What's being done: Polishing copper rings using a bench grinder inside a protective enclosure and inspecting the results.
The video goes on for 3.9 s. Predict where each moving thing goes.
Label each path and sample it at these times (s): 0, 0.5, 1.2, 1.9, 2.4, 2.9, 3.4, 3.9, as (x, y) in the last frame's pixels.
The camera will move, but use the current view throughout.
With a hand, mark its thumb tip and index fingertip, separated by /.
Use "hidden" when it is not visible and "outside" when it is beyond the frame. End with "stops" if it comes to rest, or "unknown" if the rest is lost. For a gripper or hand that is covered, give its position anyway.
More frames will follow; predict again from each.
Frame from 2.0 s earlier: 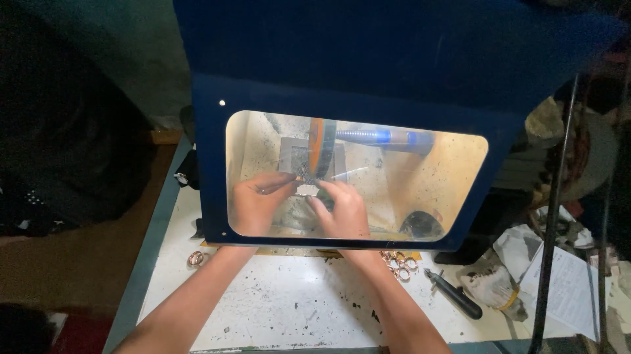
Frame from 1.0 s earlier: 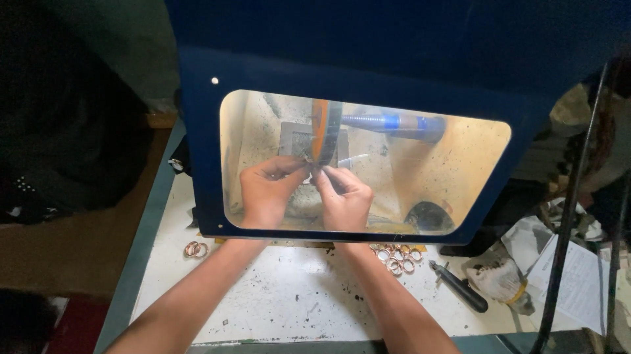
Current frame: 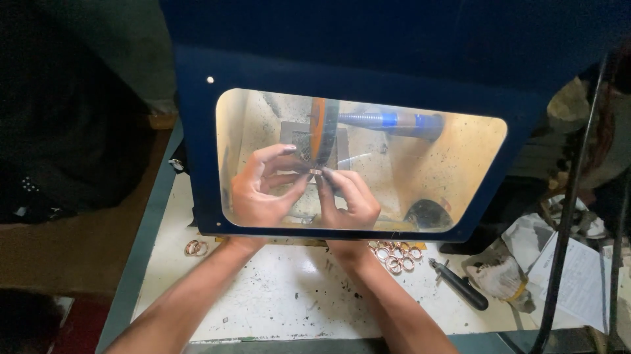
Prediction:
left hand: (309, 177)/(293, 144) (312, 169)/(292, 142) (309, 163)/(288, 139) (312, 179)/(294, 149) (311, 178)/(290, 145) (313, 175)/(293, 147) stops

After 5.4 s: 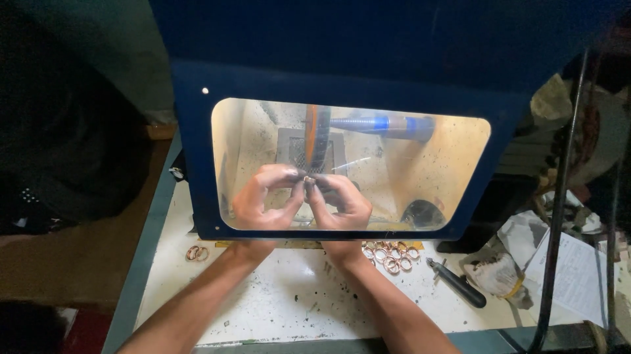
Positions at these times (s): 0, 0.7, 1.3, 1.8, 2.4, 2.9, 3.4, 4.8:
left hand: (305, 182)/(297, 171) (301, 172)/(287, 148) (303, 174)/(289, 154) (304, 174)/(291, 153) (300, 176)/(287, 154) (307, 181)/(288, 163) (308, 181)/(291, 165) (300, 173)/(284, 151)
right hand: (309, 181)/(312, 175) (307, 176)/(309, 173) (309, 176)/(308, 174) (310, 176)/(311, 173) (304, 175)/(305, 172) (315, 177)/(313, 171) (315, 178)/(314, 172) (300, 169)/(300, 163)

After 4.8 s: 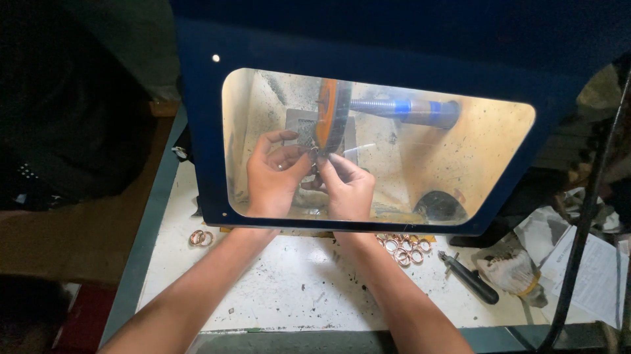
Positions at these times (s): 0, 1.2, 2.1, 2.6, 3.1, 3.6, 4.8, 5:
copper ring: (318, 155) (321, 158) (322, 159) (320, 157) (328, 165) (326, 163) stops
left hand: (312, 158)/(295, 134) (319, 156)/(299, 136) (322, 159)/(301, 138) (317, 157)/(297, 142) (329, 168)/(316, 157) (326, 165)/(311, 152) (318, 159)/(302, 138) (318, 159)/(302, 136)
right hand: (312, 153)/(312, 147) (321, 164)/(322, 159) (325, 163)/(324, 159) (322, 162)/(321, 157) (338, 164)/(336, 158) (328, 166)/(329, 161) (319, 162)/(322, 158) (324, 163)/(327, 160)

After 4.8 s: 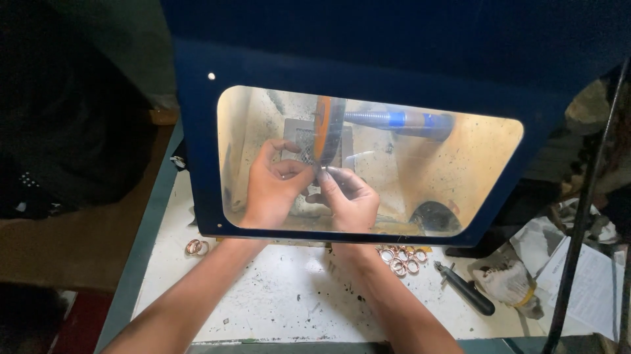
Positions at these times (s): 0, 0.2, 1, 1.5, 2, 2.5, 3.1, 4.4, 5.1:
left hand: (315, 168)/(299, 147) (315, 168)/(299, 145) (308, 167)/(293, 146) (309, 174)/(300, 150) (318, 171)/(318, 165) (330, 164)/(326, 166) (328, 168)/(323, 170) (319, 169)/(317, 168) (318, 171)/(318, 164)
right hand: (316, 171)/(320, 167) (321, 172)/(324, 169) (312, 168)/(313, 166) (310, 181)/(315, 179) (309, 180)/(314, 181) (319, 172)/(322, 170) (320, 170)/(321, 167) (316, 170)/(318, 169) (315, 184)/(317, 182)

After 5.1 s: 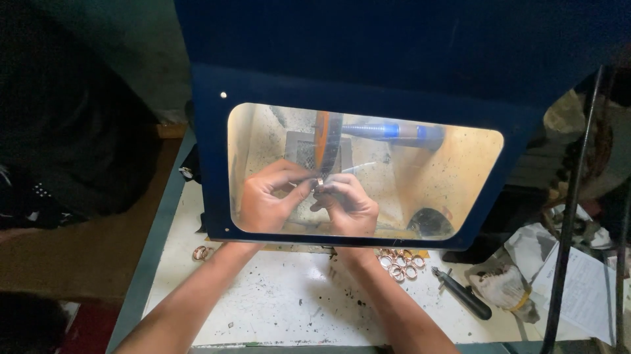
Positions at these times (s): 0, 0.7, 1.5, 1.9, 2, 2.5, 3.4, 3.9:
right hand: (314, 190)/(317, 188) (316, 183)/(322, 182) (316, 183)/(320, 178) (315, 181)/(319, 177) (315, 181)/(320, 177) (316, 179)/(320, 175) (316, 189)/(317, 186) (310, 188)/(316, 184)

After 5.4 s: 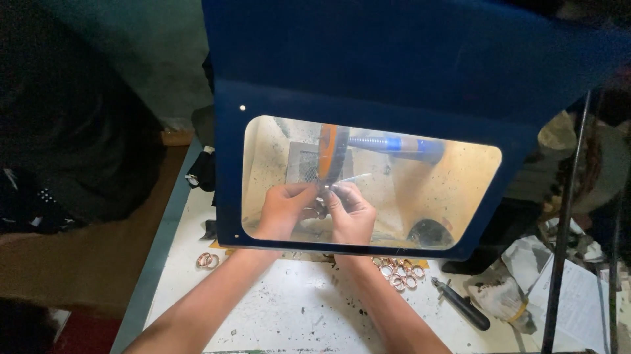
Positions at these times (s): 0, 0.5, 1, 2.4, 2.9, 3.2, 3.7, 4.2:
left hand: (325, 187)/(321, 184) (325, 188)/(323, 184) (326, 185)/(322, 182) (318, 193)/(316, 182) (323, 202)/(321, 188) (320, 197)/(320, 185) (323, 190)/(326, 187) (329, 189)/(329, 188)

